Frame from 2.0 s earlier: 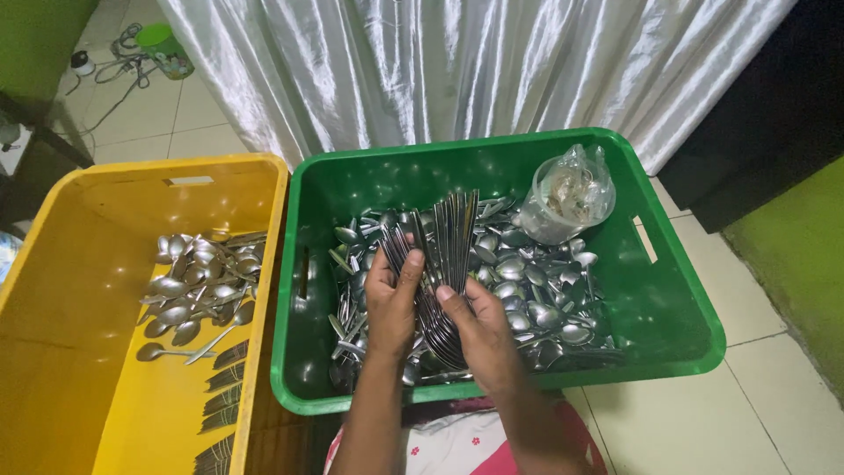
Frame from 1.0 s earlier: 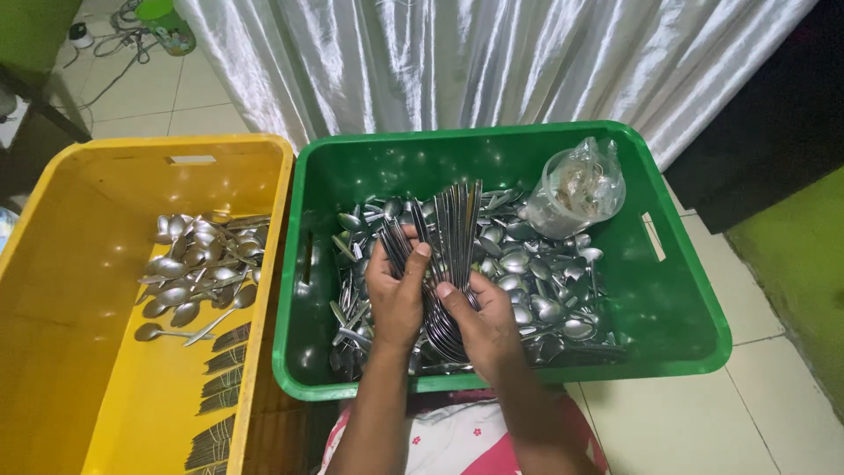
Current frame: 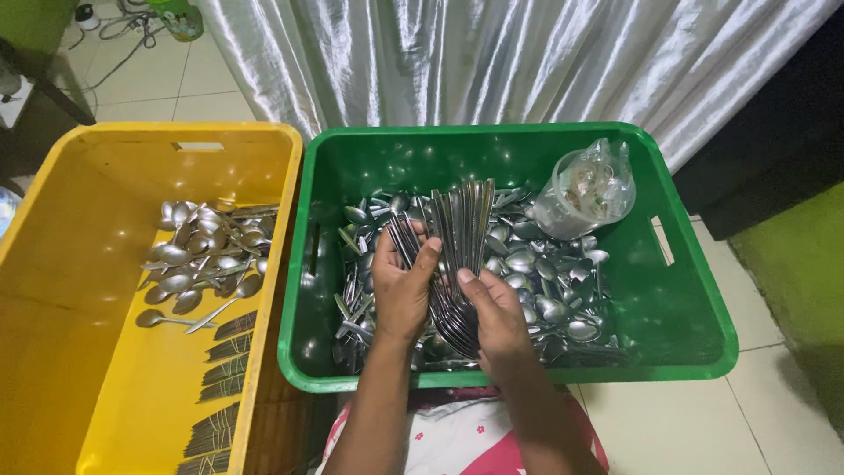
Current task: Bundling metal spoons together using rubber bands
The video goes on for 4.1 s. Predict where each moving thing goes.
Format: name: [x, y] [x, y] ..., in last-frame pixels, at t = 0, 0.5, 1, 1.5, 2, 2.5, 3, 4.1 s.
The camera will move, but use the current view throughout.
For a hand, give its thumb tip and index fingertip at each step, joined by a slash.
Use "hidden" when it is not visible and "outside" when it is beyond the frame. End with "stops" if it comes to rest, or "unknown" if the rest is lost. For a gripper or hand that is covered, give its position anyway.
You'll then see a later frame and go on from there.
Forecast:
bundle of metal spoons: [448, 267] [450, 269] [449, 269] [449, 269] [442, 270] [433, 281] [450, 268] [449, 263]
left hand: [434, 240]/[420, 231] [441, 245]/[425, 231] [433, 241]/[432, 228] [429, 244]/[433, 232] [439, 239]/[432, 228] [414, 231]/[425, 224] [432, 242]/[431, 236] [431, 253]/[429, 246]
right hand: [462, 274]/[448, 278] [466, 272]/[449, 277] [464, 274]/[450, 280] [457, 270]/[447, 281] [446, 294]/[433, 295] [424, 316]/[421, 315] [450, 296]/[444, 296] [449, 287]/[446, 294]

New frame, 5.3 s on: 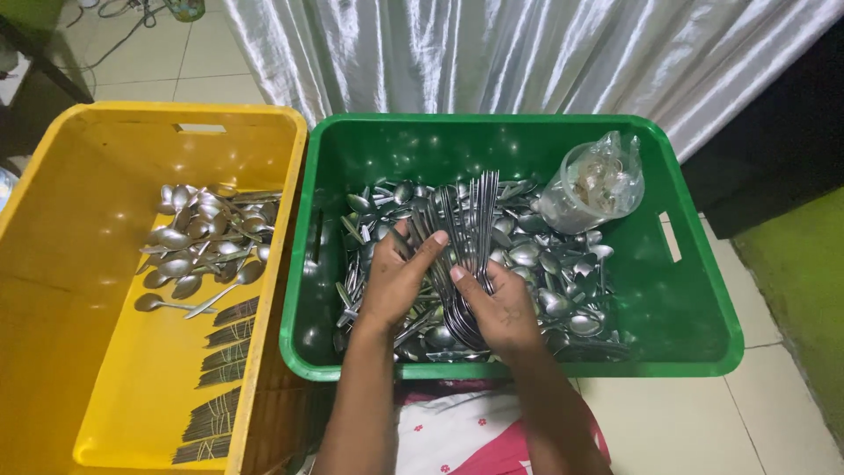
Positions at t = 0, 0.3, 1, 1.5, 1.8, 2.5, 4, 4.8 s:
bundle of metal spoons: [459, 259] [454, 261] [451, 263] [449, 263] [448, 264] [448, 267] [457, 257] [436, 273]
left hand: [446, 240]/[438, 231] [440, 236]/[434, 232] [431, 227]/[431, 220] [411, 219]/[437, 222] [407, 216]/[428, 232] [415, 217]/[436, 245] [445, 242]/[447, 235] [447, 239]/[460, 251]
right hand: [452, 271]/[450, 283] [451, 274]/[446, 282] [444, 276]/[437, 272] [437, 286]/[435, 283] [435, 294]/[436, 287] [438, 295]/[435, 291] [446, 288]/[446, 282] [439, 297]/[433, 305]

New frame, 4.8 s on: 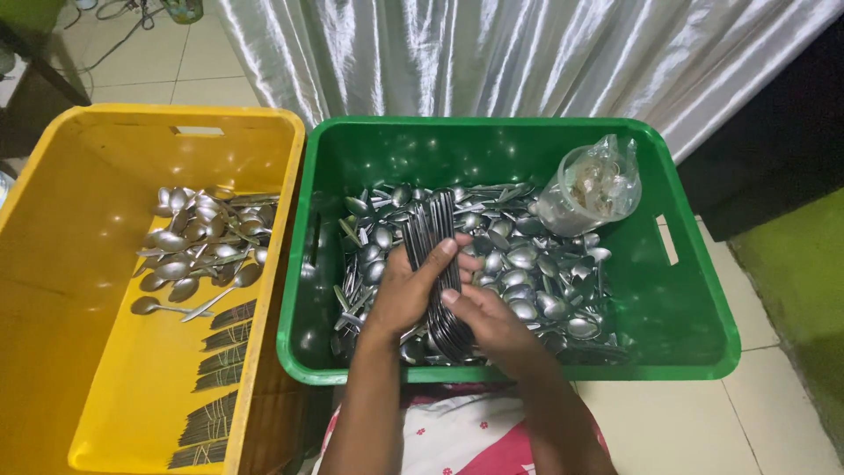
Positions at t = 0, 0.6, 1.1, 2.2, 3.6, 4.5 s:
bundle of metal spoons: [439, 274] [432, 275] [447, 258] [446, 224] [452, 256] [459, 279]
yellow rubber band: hidden hidden hidden hidden [588, 213] [479, 264]
left hand: [451, 241]/[463, 253] [459, 253]/[452, 260] [482, 257]/[482, 294] [462, 225]/[467, 261] [465, 251]/[468, 284] [478, 292]/[470, 313]
right hand: [441, 299]/[435, 307] [406, 355]/[412, 345] [422, 337]/[437, 308] [618, 180]/[616, 176] [605, 207]/[594, 198] [453, 268]/[446, 254]

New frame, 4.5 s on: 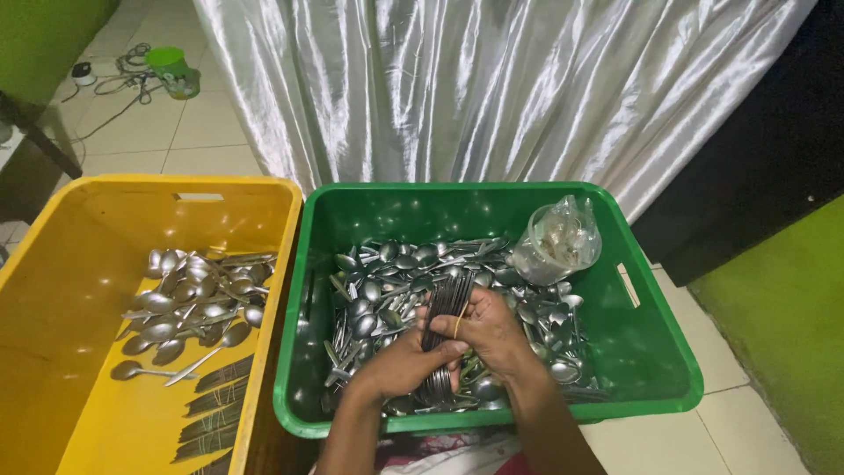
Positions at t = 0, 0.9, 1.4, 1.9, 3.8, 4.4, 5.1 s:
bundle of metal spoons: [443, 335] [497, 300] [491, 301] [486, 298] [415, 316] [482, 377] [499, 392]
yellow rubber band: [460, 321] [521, 294] [511, 297] [521, 303] [502, 322] [513, 320] [496, 369]
left hand: [461, 347]/[454, 368] [497, 358]/[480, 322] [501, 364]/[481, 341] [487, 358]/[476, 351] [436, 368]/[437, 338] [475, 420]/[478, 377] [492, 433]/[495, 404]
right hand: [438, 325]/[430, 312] [505, 276]/[502, 263] [491, 279]/[489, 265] [503, 299]/[503, 278] [608, 350]/[616, 301] [501, 356]/[492, 266] [497, 361]/[525, 371]

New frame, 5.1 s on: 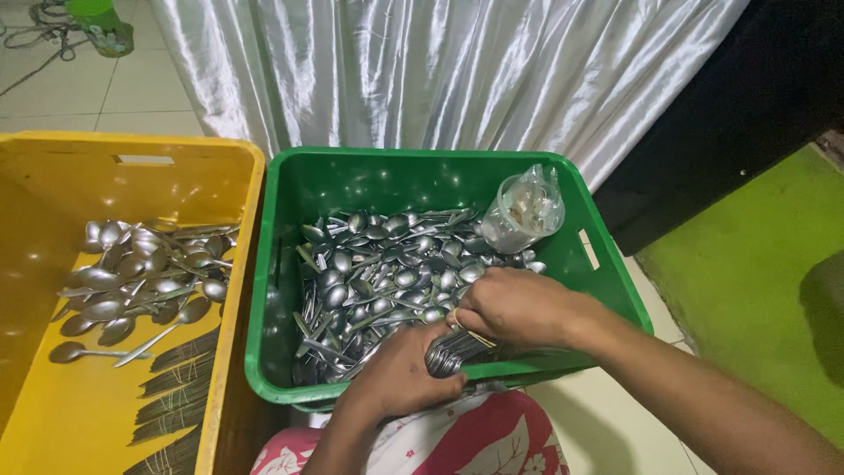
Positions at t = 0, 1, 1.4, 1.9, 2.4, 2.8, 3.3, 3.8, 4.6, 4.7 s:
bundle of metal spoons: [464, 348] [442, 310] [442, 310] [455, 321] [501, 367] [429, 313] [433, 330] [454, 322] [469, 343] [469, 365]
yellow rubber band: [462, 327] [486, 301] [472, 357] [477, 345] [509, 314] [469, 329] [462, 331] [480, 317] [492, 314] [488, 328]
left hand: [458, 386]/[461, 360] [451, 327]/[457, 336] [427, 309]/[439, 311] [450, 332]/[457, 318] [494, 389]/[478, 381] [426, 334]/[430, 320] [431, 349]/[441, 323] [452, 355]/[444, 352] [475, 356]/[470, 377] [486, 375]/[481, 394]
right hand: [462, 319]/[489, 328] [495, 308]/[487, 224] [495, 356]/[479, 303] [525, 343]/[503, 302] [513, 322]/[490, 273] [555, 344]/[558, 362] [538, 317]/[554, 264] [482, 322]/[487, 248] [488, 331]/[471, 277] [488, 337]/[471, 307]

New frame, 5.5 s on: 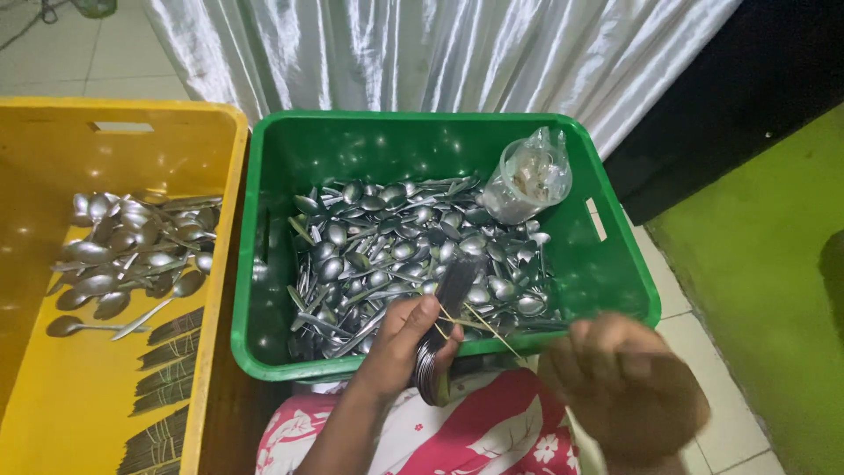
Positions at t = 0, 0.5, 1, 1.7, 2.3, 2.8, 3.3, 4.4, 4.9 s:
bundle of metal spoons: [443, 322] [450, 312] [461, 326] [438, 340] [457, 319] [456, 309] [451, 305] [482, 327] [434, 311]
yellow rubber band: [472, 325] [477, 294] [467, 300] [459, 340] [473, 323] [480, 294] [467, 285] [503, 320] [454, 323]
left hand: [430, 303]/[450, 331] [449, 310]/[464, 328] [465, 325]/[473, 340] [436, 309]/[451, 339] [448, 309]/[454, 337] [456, 310]/[454, 320] [461, 305]/[452, 331] [460, 370]/[451, 319] [407, 348]/[385, 280]
right hand: [622, 354]/[620, 379] [486, 282]/[492, 225] [474, 301]/[458, 284] [540, 375]/[524, 381] [520, 320]/[516, 273] [485, 292]/[478, 260] [465, 292]/[461, 274] [534, 326]/[523, 309] [475, 346]/[458, 351]

